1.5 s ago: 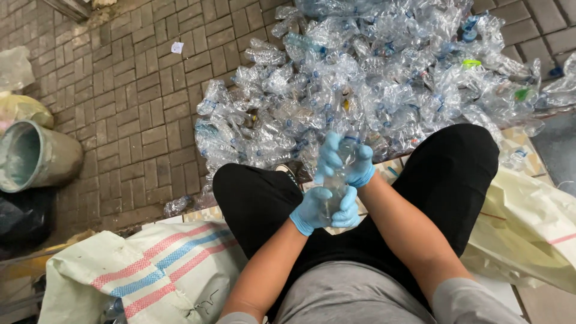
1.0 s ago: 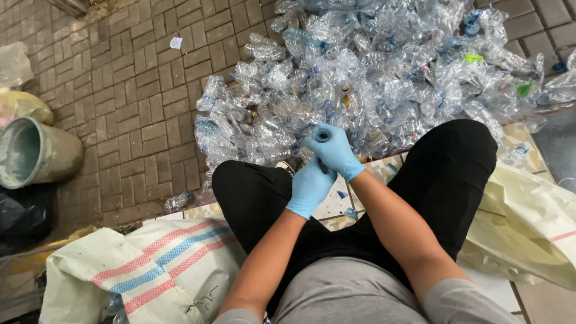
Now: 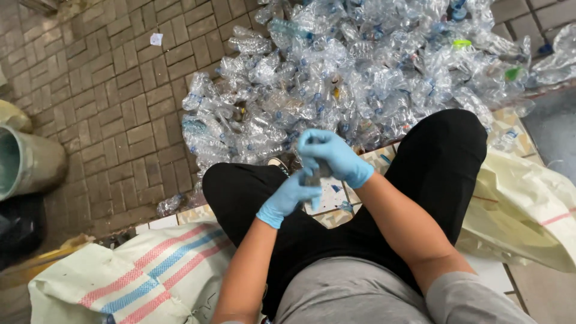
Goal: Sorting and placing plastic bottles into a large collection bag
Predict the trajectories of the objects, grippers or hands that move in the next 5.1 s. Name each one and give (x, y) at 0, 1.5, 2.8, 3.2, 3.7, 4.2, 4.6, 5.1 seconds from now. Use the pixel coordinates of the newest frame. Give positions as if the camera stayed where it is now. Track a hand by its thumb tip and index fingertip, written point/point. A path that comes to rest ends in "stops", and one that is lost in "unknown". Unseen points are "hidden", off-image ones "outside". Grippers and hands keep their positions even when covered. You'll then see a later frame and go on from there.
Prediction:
clear plastic bottle with blue neck ring: (312, 173) (316, 156) (201, 190) (100, 307) outside outside hidden hidden
left hand: (320, 191)/(316, 179) (330, 174)/(314, 158) (216, 200)/(199, 205) (130, 315)/(100, 323) outside outside outside (161, 214)/(129, 195)
right hand: (300, 149)/(303, 150) (306, 121)/(302, 123) (287, 159)/(268, 135) (284, 166)/(272, 154) (301, 183)/(301, 177) (303, 189)/(304, 182) (298, 188)/(300, 178) (292, 181)/(293, 168)

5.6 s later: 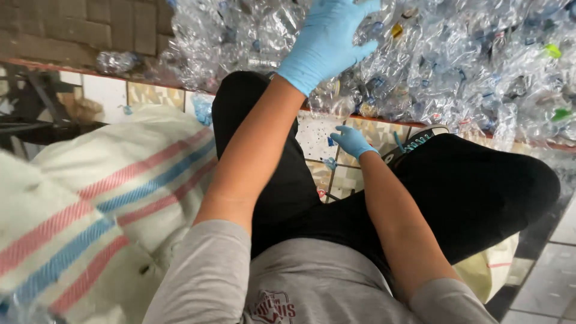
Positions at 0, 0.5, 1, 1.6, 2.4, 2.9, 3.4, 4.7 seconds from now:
clear plastic cup: hidden hidden (364, 49) (379, 48) (384, 70) (392, 77) (382, 82) hidden
left hand: (368, 40)/(375, 6) (371, 50)/(364, 25) (368, 52)/(362, 19) (370, 2)/(369, 32) (382, 27)/(385, 45) (394, 100)/(412, 16) (401, 110)/(399, 37) outside
right hand: (333, 136)/(337, 129) (346, 110)/(341, 113) (375, 80)/(374, 73) (385, 86)/(405, 45) (396, 69)/(392, 64) (398, 63)/(394, 57) (384, 89)/(384, 80) (428, 88)/(433, 59)

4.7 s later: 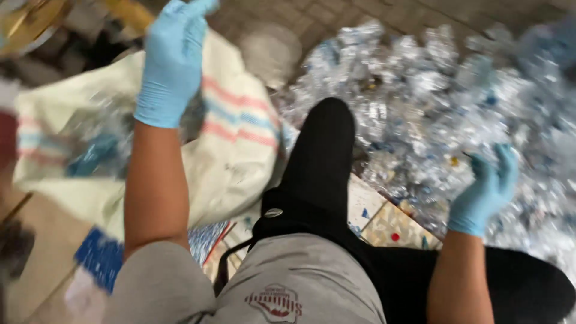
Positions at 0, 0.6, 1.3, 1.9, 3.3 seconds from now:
left hand: (206, 24)/outside (157, 92)/(151, 72) unknown
right hand: (487, 163)/(499, 145) (432, 141)/(431, 125) (442, 148)/(442, 136) (420, 162)/(419, 154) (455, 131)/(460, 131)

